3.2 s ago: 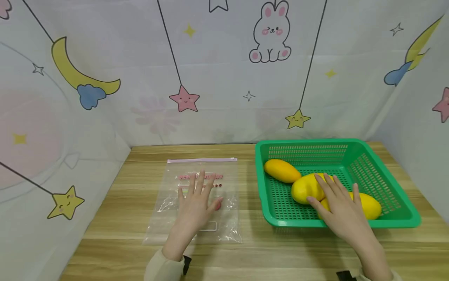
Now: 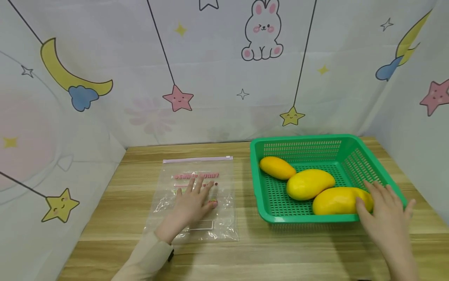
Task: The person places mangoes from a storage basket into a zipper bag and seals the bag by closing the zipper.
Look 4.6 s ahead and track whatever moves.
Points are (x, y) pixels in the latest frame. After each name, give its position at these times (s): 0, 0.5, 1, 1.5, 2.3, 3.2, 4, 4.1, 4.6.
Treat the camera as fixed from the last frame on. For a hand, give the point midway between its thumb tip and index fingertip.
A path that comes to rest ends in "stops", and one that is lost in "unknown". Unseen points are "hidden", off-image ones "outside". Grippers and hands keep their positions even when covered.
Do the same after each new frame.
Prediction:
right hand: (354, 187) (372, 187) (382, 189) (385, 189) (389, 191) (395, 191) unknown

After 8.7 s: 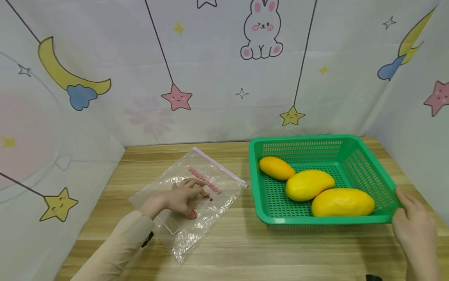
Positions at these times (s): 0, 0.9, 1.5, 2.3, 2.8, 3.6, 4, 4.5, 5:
left hand: (198, 206) (202, 191) (196, 183) (196, 183) (198, 184) (197, 185) stops

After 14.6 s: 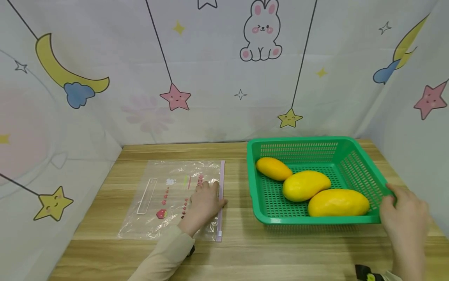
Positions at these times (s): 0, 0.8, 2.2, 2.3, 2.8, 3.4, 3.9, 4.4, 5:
clear zipper bag with pink zip: (177, 199) (179, 200) (181, 194) (182, 194) (182, 192) (186, 191) (187, 191) (190, 189) (193, 188)
left hand: (219, 192) (219, 192) (213, 185) (213, 183) (208, 178) (210, 179) (211, 177) (212, 175) (212, 173)
right hand: (384, 189) (365, 182) (311, 179) (308, 178) (294, 176) (270, 175) (254, 173) (239, 173) (222, 174)

